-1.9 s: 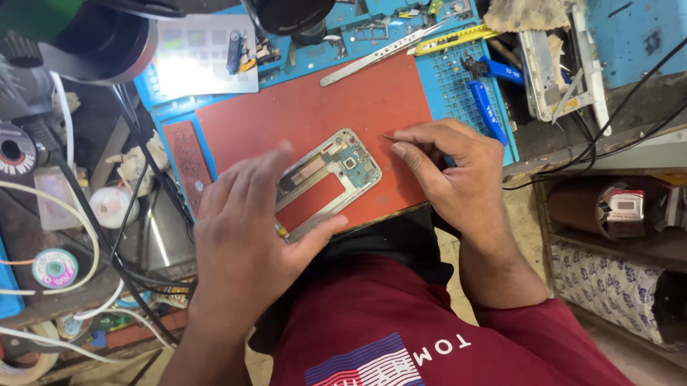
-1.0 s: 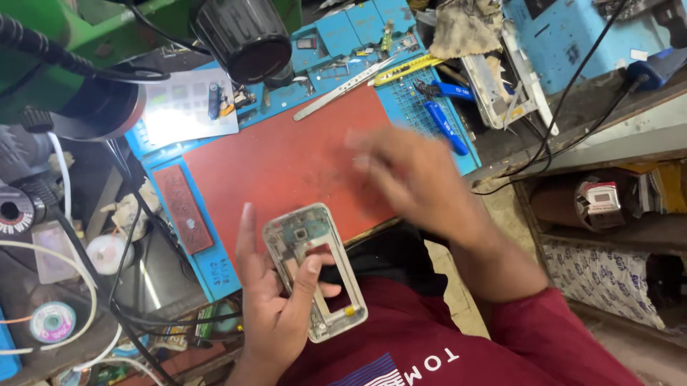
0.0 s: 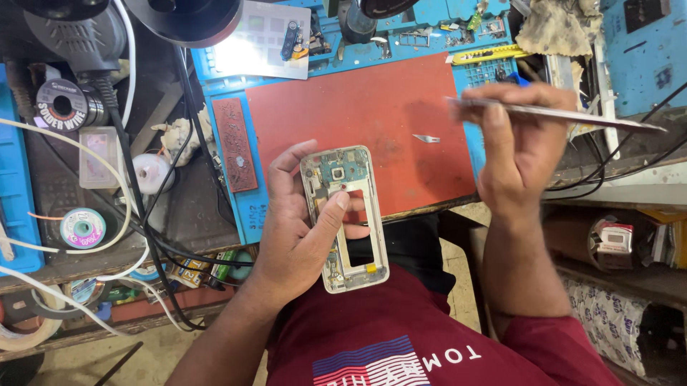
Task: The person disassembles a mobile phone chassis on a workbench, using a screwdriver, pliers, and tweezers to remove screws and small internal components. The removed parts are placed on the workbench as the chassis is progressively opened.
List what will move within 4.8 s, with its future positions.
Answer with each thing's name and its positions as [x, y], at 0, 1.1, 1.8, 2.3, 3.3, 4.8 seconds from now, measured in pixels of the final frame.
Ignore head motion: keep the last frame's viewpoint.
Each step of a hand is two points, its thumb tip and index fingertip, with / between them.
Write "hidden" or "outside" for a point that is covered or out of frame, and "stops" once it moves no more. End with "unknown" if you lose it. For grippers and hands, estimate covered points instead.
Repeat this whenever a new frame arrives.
silver phone chassis: [345, 219] [341, 211] [372, 158] stops
metal tweezers: [558, 115] [424, 94] stops
left hand: [341, 198]/[315, 146] [319, 185]/[304, 153] [353, 288]/[350, 261] [278, 315]/[270, 317] unknown
right hand: [481, 110]/[501, 98] [373, 230]/[398, 169] [393, 180]/[374, 123] [408, 190]/[412, 183] [393, 290]/[398, 288] [449, 108]/[452, 92]

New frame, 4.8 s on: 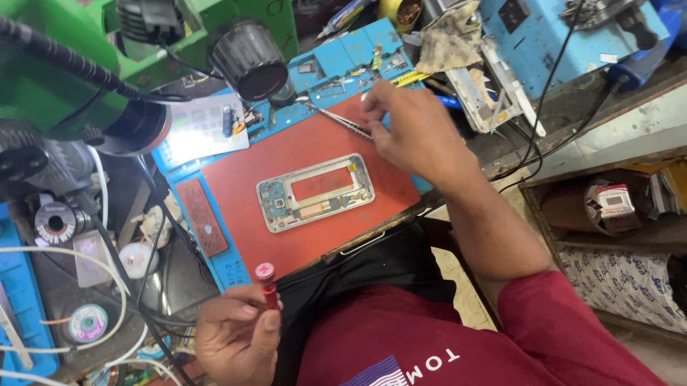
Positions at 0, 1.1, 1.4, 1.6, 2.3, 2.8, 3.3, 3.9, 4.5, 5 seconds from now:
silver phone chassis: [316, 193] [316, 193] [333, 180] [332, 180] [331, 180] [330, 180] [332, 182] [332, 183] [339, 183] [341, 183]
red precision screwdriver: [269, 292] [361, 179] [347, 185] [344, 185] [320, 193] [315, 196] [323, 188] [331, 188] [378, 166] [377, 211]
left hand: [274, 316]/[248, 313] [325, 224]/[262, 146] [320, 222]/[259, 151] [321, 220]/[258, 150] [321, 221]/[260, 151] [322, 219]/[259, 151] [322, 221]/[259, 151] [322, 221]/[263, 153] [320, 222]/[309, 195] [321, 223]/[316, 200]
right hand: [377, 124]/[374, 110] [357, 193]/[391, 135] [343, 201]/[361, 158] [342, 200]/[355, 160] [323, 206]/[328, 177] [336, 201]/[312, 179] [334, 200]/[327, 171] [339, 199]/[339, 167] [361, 179]/[394, 130] [364, 217]/[373, 205]

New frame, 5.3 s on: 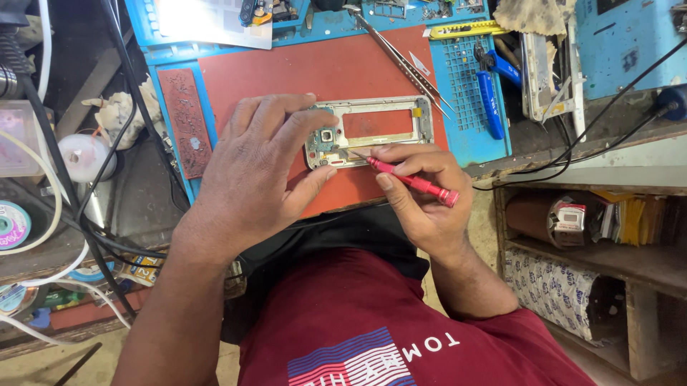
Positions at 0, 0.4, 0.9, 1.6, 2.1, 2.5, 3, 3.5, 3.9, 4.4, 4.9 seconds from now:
silver phone chassis: [368, 132] [366, 131] [352, 136] [364, 136] [364, 143] [320, 123] [300, 122] [304, 129] [312, 128] [317, 130] [310, 127]
red precision screwdriver: [406, 178] [406, 168] [379, 75] [375, 54] stops
blue-handled cutting pliers: [493, 83] [493, 83] [493, 83] [520, 86] [429, 332] [413, 318] [400, 215] [388, 190] [391, 188] [391, 186] [384, 183]
left hand: [332, 172]/[329, 123] [329, 171]/[331, 141] [323, 173]/[330, 144] [324, 173]/[311, 100] [338, 170]/[325, 96] [298, 187]/[296, 127] [325, 190]/[311, 151] [324, 197]/[315, 162] [326, 193]/[318, 159] [327, 191]/[320, 152] [322, 188]/[309, 141]
right hand: [382, 179]/[401, 168] [390, 176]/[413, 150] [384, 93]/[381, 62] [514, 105]/[527, 96] [464, 339]/[438, 322] [421, 340]/[369, 304] [376, 234]/[387, 170] [366, 214]/[368, 154] [371, 214]/[366, 151] [368, 220]/[371, 152] [364, 217]/[370, 149]

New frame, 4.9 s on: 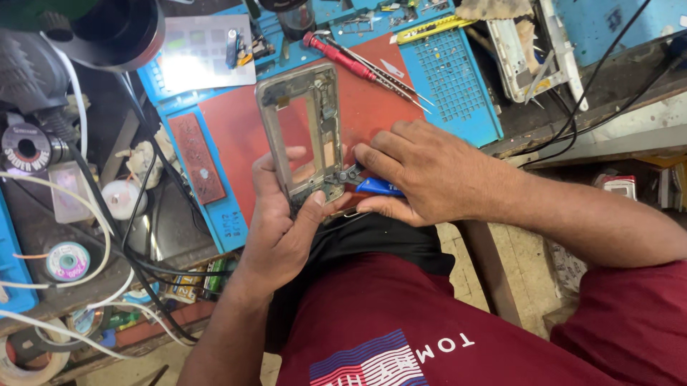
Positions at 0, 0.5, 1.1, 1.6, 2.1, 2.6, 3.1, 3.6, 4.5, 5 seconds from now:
silver phone chassis: [302, 139] [306, 135] [303, 135] [300, 134] [282, 131] [281, 135] [294, 139] [304, 141] [318, 147] [284, 130]
blue-handled cutting pliers: [376, 179] [377, 174] [372, 173] [370, 172] [370, 178] [365, 177] [369, 172] [365, 168] [370, 172] [381, 173]
left hand: [321, 192]/[304, 152] [321, 189]/[302, 146] [321, 187]/[297, 142] [319, 187]/[297, 140] [305, 180]/[282, 130] [306, 179]/[278, 127] [310, 186]/[282, 124] [308, 181]/[291, 126] [309, 183]/[308, 130] [308, 180]/[287, 127]
right hand: [365, 214]/[361, 150] [372, 199]/[354, 140] [365, 210]/[357, 144] [364, 191]/[357, 142] [360, 199]/[357, 141] [355, 195]/[351, 139] [366, 195]/[349, 142] [364, 191]/[337, 137] [369, 196]/[348, 143] [370, 197]/[357, 142]

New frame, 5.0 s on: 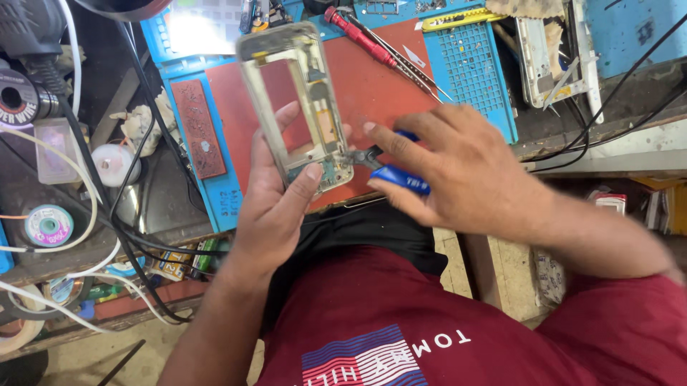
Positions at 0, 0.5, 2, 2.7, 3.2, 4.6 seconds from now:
silver phone chassis: [295, 109] [268, 107] [285, 109] [296, 110] [309, 115] [315, 118]
blue-handled cutting pliers: [394, 165] [369, 171] [378, 116] [372, 127] [374, 149] [376, 148]
left hand: [316, 165]/[299, 107] [310, 166]/[276, 111] [310, 165]/[290, 109] [316, 169]/[301, 107] [320, 175]/[312, 111] [322, 175]/[322, 117]
right hand: [378, 189]/[372, 130] [351, 192]/[357, 132] [371, 152]/[317, 122] [372, 154]/[342, 120] [386, 169]/[368, 115] [378, 147]/[363, 113]

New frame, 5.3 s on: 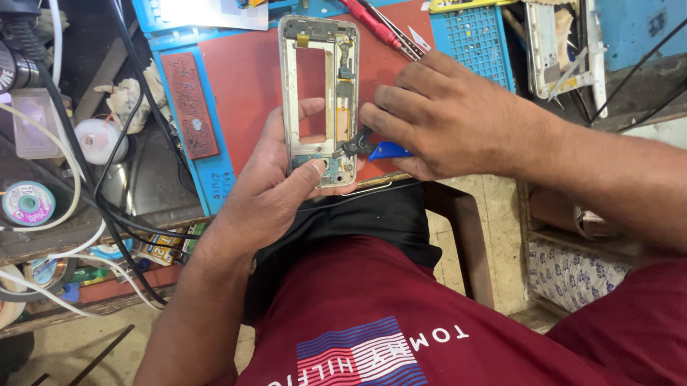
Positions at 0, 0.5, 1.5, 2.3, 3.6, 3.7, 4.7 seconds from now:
silver phone chassis: [319, 102] [310, 100] [290, 95] [286, 92] [298, 87] [305, 85] [301, 82]
blue-handled cutting pliers: [380, 143] [377, 135] [366, 131] [356, 141] [370, 133] [372, 132] [447, 126]
left hand: [318, 164]/[323, 103] [315, 157]/[310, 95] [306, 147]/[291, 86] [305, 145]/[288, 84] [319, 153]/[293, 77] [319, 153]/[296, 75] [313, 145]/[297, 74]
right hand: [398, 168]/[366, 110] [398, 159]/[364, 98] [375, 136]/[352, 84] [376, 142]/[360, 93] [379, 142]/[361, 87] [386, 135]/[367, 87] [429, 142]/[413, 98]

